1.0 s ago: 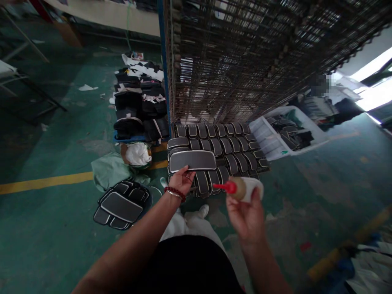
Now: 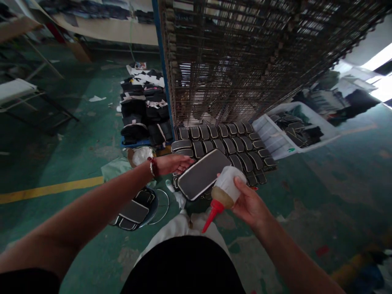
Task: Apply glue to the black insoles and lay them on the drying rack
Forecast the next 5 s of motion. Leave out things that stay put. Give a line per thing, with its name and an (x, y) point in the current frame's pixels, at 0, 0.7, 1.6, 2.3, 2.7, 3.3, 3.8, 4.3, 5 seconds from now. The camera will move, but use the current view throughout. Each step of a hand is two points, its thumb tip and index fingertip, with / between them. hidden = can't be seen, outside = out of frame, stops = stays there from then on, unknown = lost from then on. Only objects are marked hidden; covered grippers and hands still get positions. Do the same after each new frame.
glue bottle with red nozzle: (226, 189) (292, 164) (278, 165) (283, 173) (284, 178) (277, 186) (271, 197) (265, 203) (244, 180)
black insole with white border: (203, 174) (202, 173) (200, 178) (207, 184) (209, 186) (207, 192) (202, 194) (200, 185) (202, 178)
left hand: (188, 159)/(193, 159) (191, 170)/(200, 156) (185, 178)/(197, 160) (196, 186)/(202, 176) (199, 187)/(207, 177) (203, 185)/(211, 174) (201, 182)/(209, 174) (199, 174)/(206, 167) (197, 171)/(199, 164)
right hand: (234, 178)/(225, 175) (310, 158)/(302, 156) (293, 161)/(286, 159) (298, 169)/(289, 167) (300, 176)/(290, 172) (293, 185)/(283, 181) (283, 198)/(281, 181) (271, 209)/(272, 189) (256, 174)/(247, 173)

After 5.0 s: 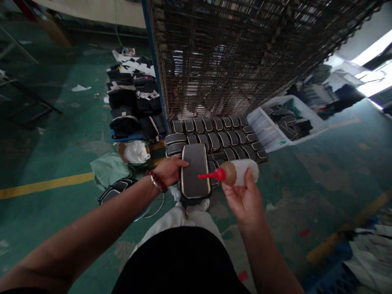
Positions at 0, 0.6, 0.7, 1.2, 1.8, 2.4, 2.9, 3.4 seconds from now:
glue bottle with red nozzle: (237, 172) (235, 169) (242, 165) (234, 170) (245, 175) (238, 178) stops
black insole with white border: (195, 171) (199, 179) (198, 179) (170, 164) (179, 175) (180, 175) (180, 175) (177, 179)
left hand: (190, 165)/(192, 157) (195, 174)/(198, 165) (195, 174)/(198, 166) (165, 166)/(163, 160) (177, 175)/(178, 175) (179, 175)/(180, 176) (178, 174)/(179, 176) (177, 178)/(177, 177)
right hand: (248, 167)/(240, 166) (242, 166)/(243, 161) (248, 163)/(250, 157) (239, 163)/(236, 165) (247, 171)/(245, 172) (240, 175)/(238, 175) stops

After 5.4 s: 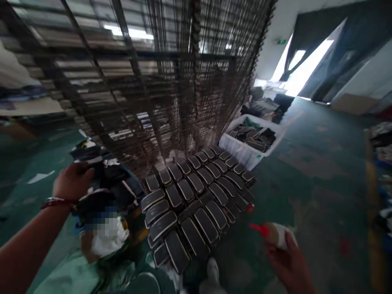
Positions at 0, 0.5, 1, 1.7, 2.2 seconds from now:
glue bottle with red nozzle: (277, 235) hidden hidden (308, 268) (307, 267)
wire mesh drying rack tray: (175, 86) (178, 71) (182, 81) (196, 166) (201, 196)
left hand: (93, 169)/(87, 166) (131, 132)/(134, 129) (142, 136)/(139, 136) (171, 194)/(167, 200) (186, 229)/(184, 234)

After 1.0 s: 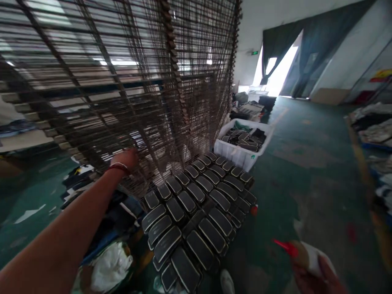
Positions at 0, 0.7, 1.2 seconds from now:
wire mesh drying rack tray: (168, 102) (192, 177) (201, 206)
left hand: (137, 156)/(134, 157) (171, 209)/(168, 215) (191, 245)/(190, 250)

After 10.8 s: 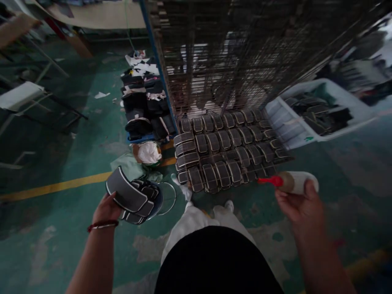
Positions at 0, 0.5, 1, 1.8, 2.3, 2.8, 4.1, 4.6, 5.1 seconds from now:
glue bottle with red nozzle: (295, 183) outside outside outside outside outside (385, 138) (374, 148) (374, 162)
black insole with white border: (126, 190) (266, 174) (301, 191) (309, 204) (307, 196) (297, 186) (288, 172) (278, 175) (263, 173)
left hand: (122, 192)/(120, 186) (270, 172)/(261, 166) (308, 180)/(294, 178) (305, 191)/(301, 185) (300, 186)/(298, 179) (287, 175)/(287, 169) (283, 162)/(276, 154) (274, 158)/(271, 153) (257, 155)/(261, 152)
right hand: (309, 178)/(300, 177) outside outside outside outside outside outside/(387, 127) outside/(372, 141) (391, 162)/(373, 151)

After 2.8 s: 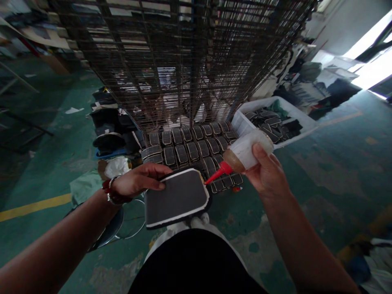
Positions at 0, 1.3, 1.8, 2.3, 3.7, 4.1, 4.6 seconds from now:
glue bottle with red nozzle: (246, 152) (246, 150) (235, 159) (226, 172) (225, 174) (227, 168) (215, 171)
black insole with white border: (176, 198) (179, 184) (177, 187) (173, 186) (173, 169) (173, 169) (160, 162)
left hand: (166, 188)/(174, 182) (171, 176)/(173, 168) (174, 172)/(175, 167) (171, 169)/(171, 166) (156, 169)/(160, 162) (157, 169)/(159, 161) (149, 167)/(148, 160)
right hand: (255, 143)/(246, 145) (256, 141)/(250, 142) (243, 151)/(238, 153) (229, 172)/(229, 162) (230, 176)/(234, 159) (231, 171)/(236, 154) (227, 164)/(217, 163)

